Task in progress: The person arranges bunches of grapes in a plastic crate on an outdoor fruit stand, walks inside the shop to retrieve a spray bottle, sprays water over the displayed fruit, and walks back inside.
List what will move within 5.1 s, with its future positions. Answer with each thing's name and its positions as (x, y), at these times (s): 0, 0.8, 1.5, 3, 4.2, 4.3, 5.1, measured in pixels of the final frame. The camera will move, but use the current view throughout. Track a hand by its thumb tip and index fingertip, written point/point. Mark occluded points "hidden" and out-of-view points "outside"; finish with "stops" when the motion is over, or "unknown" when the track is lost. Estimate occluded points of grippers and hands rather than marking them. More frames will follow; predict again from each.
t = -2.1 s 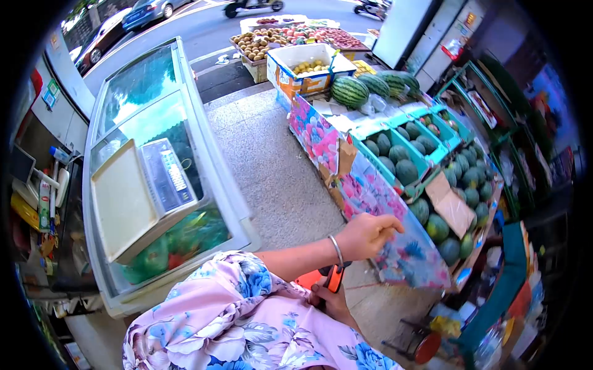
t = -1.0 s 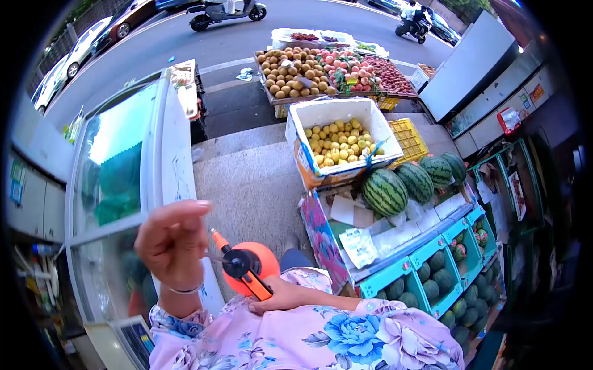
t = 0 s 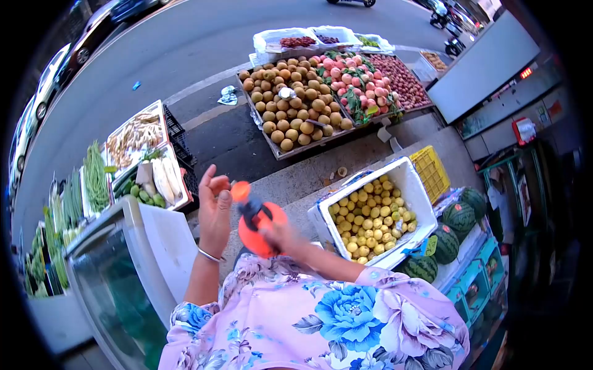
orange pump spray bottle: (259, 225) (347, 98) (329, 68) (252, 24) (249, 16) (249, 14) outside
left hand: (227, 190)/(214, 167) (190, 206)/(190, 209) (197, 130)/(198, 131) (161, 83)/(161, 85) (220, 15)/(220, 16) (225, 15)/(226, 16) (245, 8)/(246, 9)
right hand: (262, 229)/(265, 239) (372, 81)/(368, 84) (348, 51)/(344, 54) (265, 11)/(263, 13) (262, 12)/(259, 13) (261, 11)/(258, 12) outside

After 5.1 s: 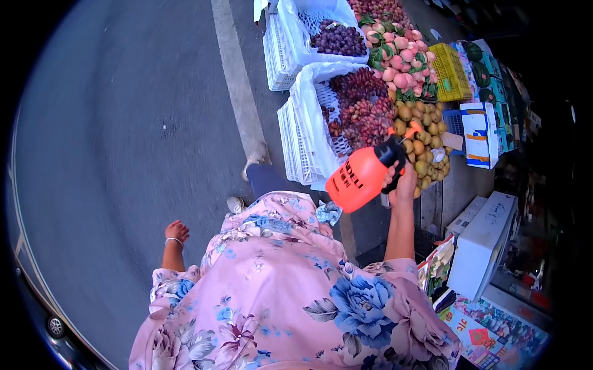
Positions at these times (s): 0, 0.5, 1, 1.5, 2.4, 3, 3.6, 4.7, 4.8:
orange pump spray bottle: (363, 175) (343, 54) (343, 20) outside (338, 16) outside outside outside outside
left hand: (179, 224)/(178, 220) (173, 142)/(173, 140) (203, 62)/(203, 64) (192, 16)/(192, 17) outside outside outside outside outside
right hand: (407, 161)/(397, 163) (368, 31)/(363, 36) (372, 13)/(365, 15) outside (367, 24)/(360, 22) outside (405, 1)/outside outside outside

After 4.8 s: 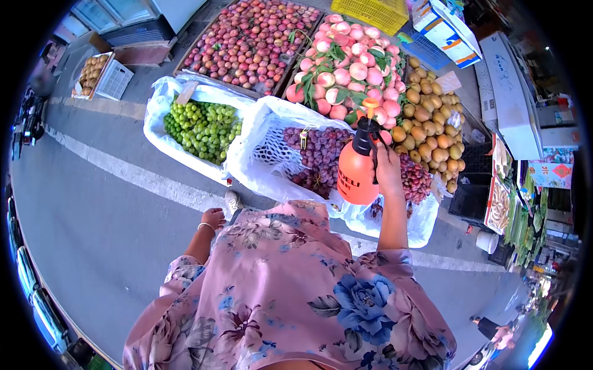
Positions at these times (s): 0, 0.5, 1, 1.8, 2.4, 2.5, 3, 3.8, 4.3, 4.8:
orange pump spray bottle: (359, 168) (334, 180) (375, 154) (352, 144) (388, 162) (384, 177) (376, 198) (329, 198) (248, 206) (171, 194)
left hand: (221, 212)/(223, 209) (218, 228)/(218, 224) (221, 226)/(221, 221) (218, 227)/(218, 222) (220, 227)/(219, 222) (223, 224)/(222, 219) (227, 215)/(227, 211) (221, 235)/(222, 231) (217, 267)/(217, 264) (178, 256)/(178, 253)
right hand: (381, 143)/(373, 154) (356, 148)/(350, 161) (415, 143)/(402, 148) (387, 117)/(376, 127) (424, 145)/(414, 149) (417, 157)/(407, 164) (408, 178)/(400, 184) (353, 173)/(347, 185) (246, 171)/(246, 185) (160, 161)/(164, 172)

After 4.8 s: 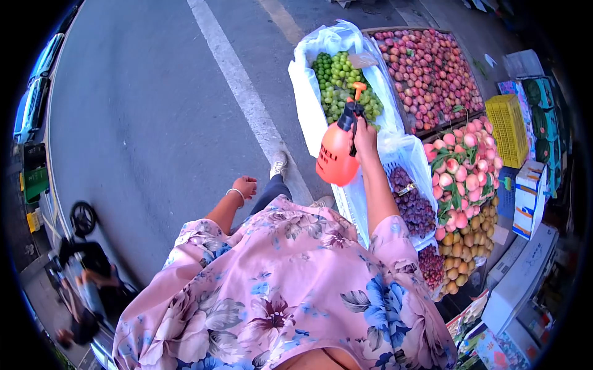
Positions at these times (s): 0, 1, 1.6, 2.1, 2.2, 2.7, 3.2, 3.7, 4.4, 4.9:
orange pump spray bottle: (339, 151) (344, 138) (345, 172) (348, 175) (348, 172) (400, 154) (441, 133) (430, 109) (404, 173) (356, 190)
left hand: (256, 185)/(256, 182) (249, 133)/(251, 132) (256, 138)/(258, 136) (267, 132)/(269, 132) (267, 131)/(268, 132) (255, 132)/(257, 131) (263, 130)/(265, 130) (261, 132)/(264, 130) (268, 132)/(271, 132) (263, 138)/(265, 137)
right hand: (361, 117)/(353, 127) (373, 119)/(364, 125) (371, 148)/(361, 157) (372, 155)/(362, 164) (377, 156)/(366, 163) (436, 159)/(422, 160) (480, 136)/(469, 134) (463, 106)/(450, 108) (428, 166)/(416, 171) (380, 176)/(369, 186)

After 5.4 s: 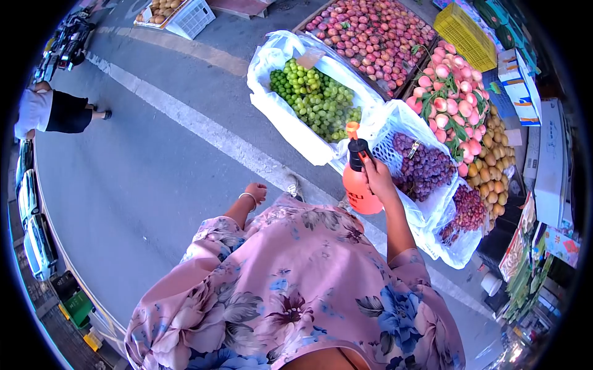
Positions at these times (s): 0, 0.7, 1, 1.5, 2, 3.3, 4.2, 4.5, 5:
orange pump spray bottle: (363, 182) (402, 147) (403, 145) (401, 191) (415, 238) (444, 291) (467, 256) (492, 242) (496, 234)
left hand: (265, 192)/(267, 189) (262, 194)/(262, 191) (270, 187)/(272, 183) (271, 184)/(272, 181) (299, 169)/(299, 168) (351, 235)/(351, 231) (334, 241)/(333, 236) (327, 243)/(327, 238) (326, 241)/(325, 236)
right hand: (367, 158)/(365, 170) (431, 142)/(420, 146) (423, 135)/(414, 141) (431, 185)/(421, 189) (442, 239)/(434, 241) (460, 292)/(454, 293) (490, 251)/(483, 253) (513, 243)/(507, 242) (521, 235)/(515, 234)

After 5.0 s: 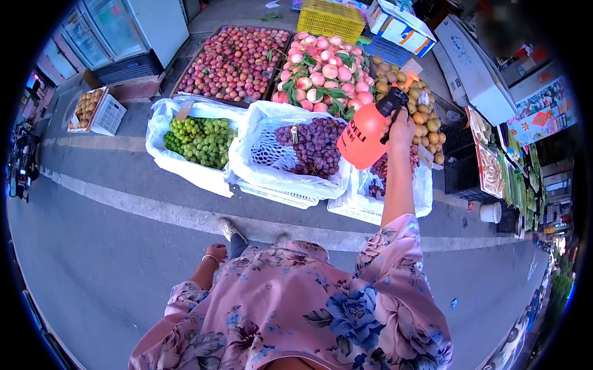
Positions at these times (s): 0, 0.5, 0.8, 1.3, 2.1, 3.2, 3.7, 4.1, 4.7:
orange pump spray bottle: (368, 132) (335, 151) (321, 132) (303, 152) (345, 161) (369, 170) (366, 177) (370, 157) (339, 151)
left hand: (225, 250)/(226, 246) (223, 255)/(224, 252) (224, 256)/(224, 252) (215, 260)/(216, 256) (218, 256)/(220, 253) (232, 258)/(232, 254) (230, 259)/(230, 255) (231, 255)/(231, 251) (227, 263)/(227, 260)
right hand: (403, 108)/(394, 114) (359, 113)/(352, 123) (338, 95)/(331, 106) (314, 112)/(311, 123) (373, 142)/(364, 148) (404, 155)/(393, 159) (400, 154)/(390, 160) (405, 143)/(394, 149) (373, 126)/(361, 135)

